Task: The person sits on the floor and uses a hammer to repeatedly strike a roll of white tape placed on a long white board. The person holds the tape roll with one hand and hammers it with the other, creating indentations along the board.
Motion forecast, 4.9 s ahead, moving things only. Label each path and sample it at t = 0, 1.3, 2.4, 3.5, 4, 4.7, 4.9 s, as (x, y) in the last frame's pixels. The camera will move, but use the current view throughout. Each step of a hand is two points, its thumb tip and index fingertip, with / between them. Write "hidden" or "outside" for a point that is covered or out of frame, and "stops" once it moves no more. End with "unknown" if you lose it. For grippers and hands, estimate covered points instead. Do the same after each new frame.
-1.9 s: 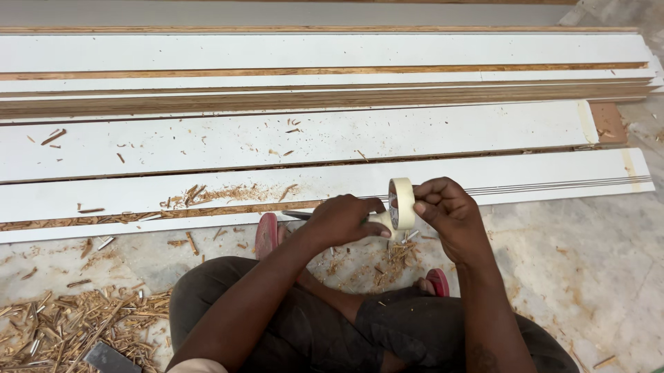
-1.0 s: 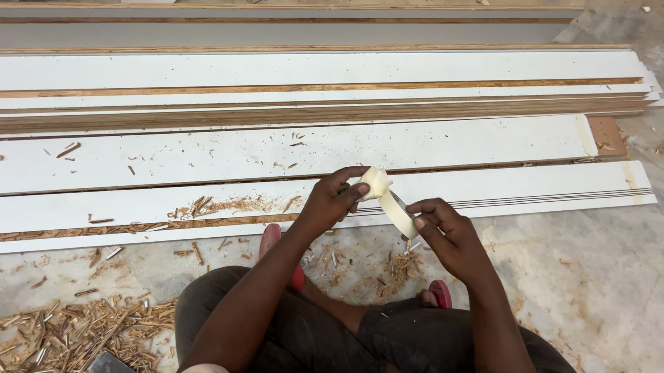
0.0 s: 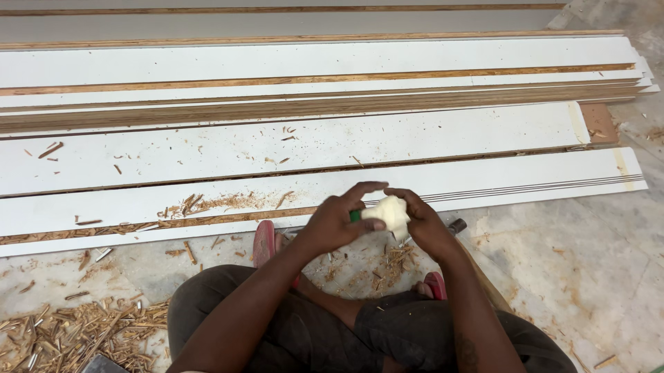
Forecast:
roll of masking tape: (402, 226) (385, 213) (390, 205) (388, 204) (390, 205) (389, 208) (380, 207)
green chisel with taped handle end: (361, 216) (344, 186) (343, 185) (347, 185) (347, 216) (347, 183) (347, 183)
left hand: (381, 230)/(380, 190) (358, 187)/(349, 164) (354, 191)/(348, 160) (359, 193)/(355, 161) (373, 227)/(369, 210) (359, 189)/(354, 168) (355, 191)/(357, 167)
right hand: (402, 223)/(385, 190) (398, 204)/(391, 187) (397, 210)/(393, 187) (401, 203)/(401, 186) (400, 213)/(392, 209) (393, 214)/(393, 215) (383, 221)/(393, 205)

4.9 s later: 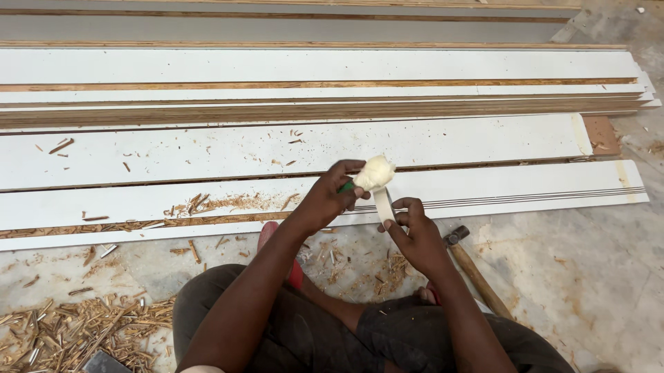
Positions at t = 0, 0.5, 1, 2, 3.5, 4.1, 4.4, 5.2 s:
roll of masking tape: (385, 208) (407, 212) (415, 220) (411, 210) (406, 201) (411, 216) (411, 215) (413, 211)
green chisel with taped handle end: (353, 183) (354, 232) (370, 215) (374, 225) (346, 216) (331, 207) (330, 210) (352, 189)
left hand: (361, 192)/(363, 168) (377, 239)/(392, 223) (382, 227)/(389, 193) (385, 236)/(387, 214) (383, 235)/(369, 211) (371, 229)/(371, 192) (366, 232)/(364, 193) (375, 204)/(357, 167)
right hand: (388, 223)/(397, 207) (420, 208)/(419, 199) (420, 200)/(413, 195) (419, 201)/(411, 197) (421, 204)/(435, 177) (390, 230)/(393, 227) (380, 230)/(385, 230) (393, 219)/(391, 199)

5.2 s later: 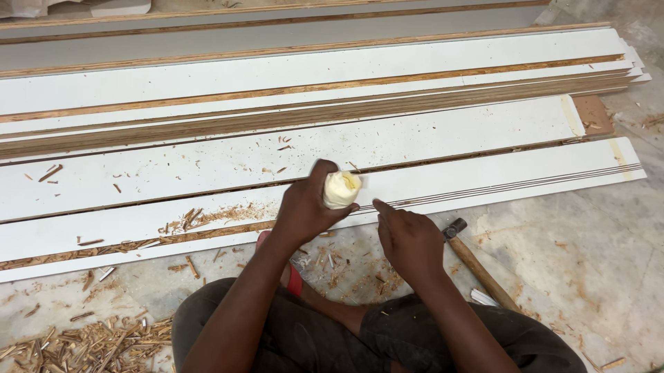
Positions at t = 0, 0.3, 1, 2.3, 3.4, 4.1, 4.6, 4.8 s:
roll of masking tape: (398, 210) (399, 208) (404, 207) hidden (497, 260) outside stops
green chisel with taped handle end: (335, 194) (355, 220) (361, 206) (397, 197) (454, 228) (468, 225) (457, 226) (455, 230)
left hand: (359, 207)/(339, 172) (376, 248)/(377, 202) (386, 218)/(374, 187) (419, 228)/(410, 182) (483, 246)/(475, 209) (484, 247)/(479, 169) (472, 249)/(477, 209) (471, 253)/(473, 212)
right hand: (380, 220)/(376, 200) (387, 222)/(379, 187) (396, 208)/(403, 202) (419, 194)/(423, 183) (466, 201)/(455, 200) (474, 227)/(487, 203) (484, 215)/(482, 200) (482, 219)/(487, 204)

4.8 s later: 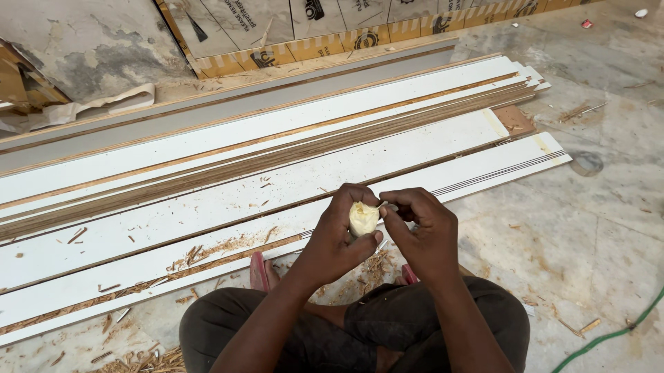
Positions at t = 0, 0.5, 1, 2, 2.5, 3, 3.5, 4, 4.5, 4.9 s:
green chisel with taped handle end: (363, 221) (375, 226) (355, 221) (359, 208) (349, 202) (357, 209) (373, 215) (371, 223) (367, 232) (366, 222)
left hand: (379, 237)/(373, 204) (389, 242)/(382, 210) (375, 237)/(349, 182) (376, 224)/(362, 175) (365, 216)/(349, 172) (357, 213)/(364, 161) (371, 214)/(384, 193) (368, 225)/(380, 206) (366, 219)/(378, 205) (378, 231)/(385, 206)
right hand: (383, 209)/(384, 197) (394, 214)/(395, 214) (430, 194)/(449, 173) (382, 202)/(382, 198) (397, 194)/(399, 188) (356, 230)/(364, 195) (354, 223)/(368, 199) (354, 227)/(370, 200) (343, 241)/(358, 213) (348, 231)/(365, 208)

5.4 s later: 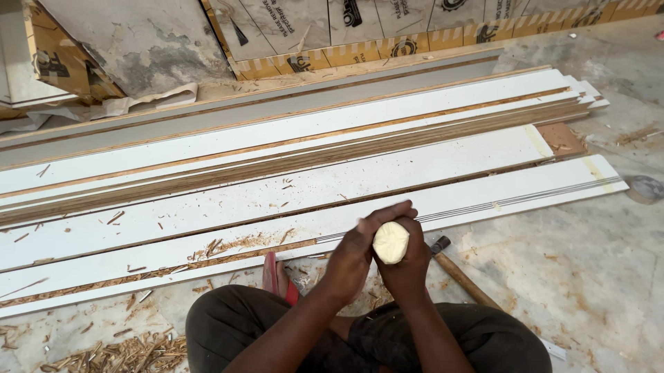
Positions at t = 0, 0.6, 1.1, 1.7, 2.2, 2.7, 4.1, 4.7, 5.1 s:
green chisel with taped handle end: (390, 243) (371, 217) (282, 200) (325, 221) (326, 217) (330, 210) (333, 199) (333, 209) (330, 210)
ball-peen hammer with wooden handle: (461, 278) (461, 278) (437, 266) (436, 198) (409, 222) (390, 221) (368, 224) (400, 213) (393, 225)
left hand: (364, 216)/(406, 210) (374, 234)/(365, 192) (313, 196)/(297, 190) (345, 228)/(333, 207) (340, 222)/(337, 206) (348, 218)/(343, 202) (353, 207)/(347, 197) (333, 192)/(345, 184) (324, 188)/(337, 184)
right hand: (372, 237)/(393, 218) (353, 227)/(383, 200) (441, 279)/(449, 267) (446, 205)/(450, 209) (403, 261)/(422, 246) (395, 262)/(410, 249) (380, 262)/(390, 258) (400, 244)/(410, 234) (391, 251)/(399, 241)

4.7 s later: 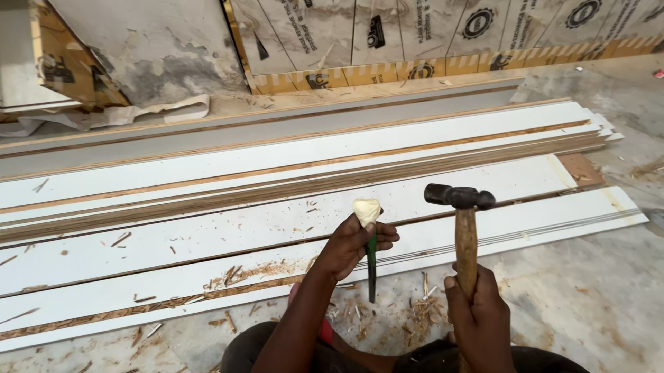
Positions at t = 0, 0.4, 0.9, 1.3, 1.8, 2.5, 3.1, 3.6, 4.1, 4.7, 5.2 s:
green chisel with taped handle end: (370, 240) (364, 240) (341, 223) (363, 236) (374, 241) (378, 242) (381, 246) (384, 247) stops
ball-peen hammer with wooden handle: (466, 257) (459, 269) (449, 281) (446, 298) (447, 313) (478, 309) (444, 302) (564, 271) (567, 261) (623, 265) (586, 265)
left hand: (373, 223)/(381, 213) (360, 217)/(370, 212) (357, 220)/(351, 204) (381, 244)/(379, 232) (393, 252)/(391, 237) (391, 255)/(393, 250) (389, 260)/(392, 256) (391, 262)/(391, 259) (390, 262)/(391, 258) (389, 263)/(387, 259) (387, 266)/(386, 261)
right hand: (450, 282)/(457, 270) (440, 290)/(445, 278) (434, 299)/(438, 289) (431, 314)/(433, 304) (433, 332)/(436, 321) (455, 355)/(463, 323) (440, 347)/(443, 330) (514, 338)/(516, 326) (534, 328)/(535, 323) (569, 322)/(565, 322) (529, 316)/(527, 324)

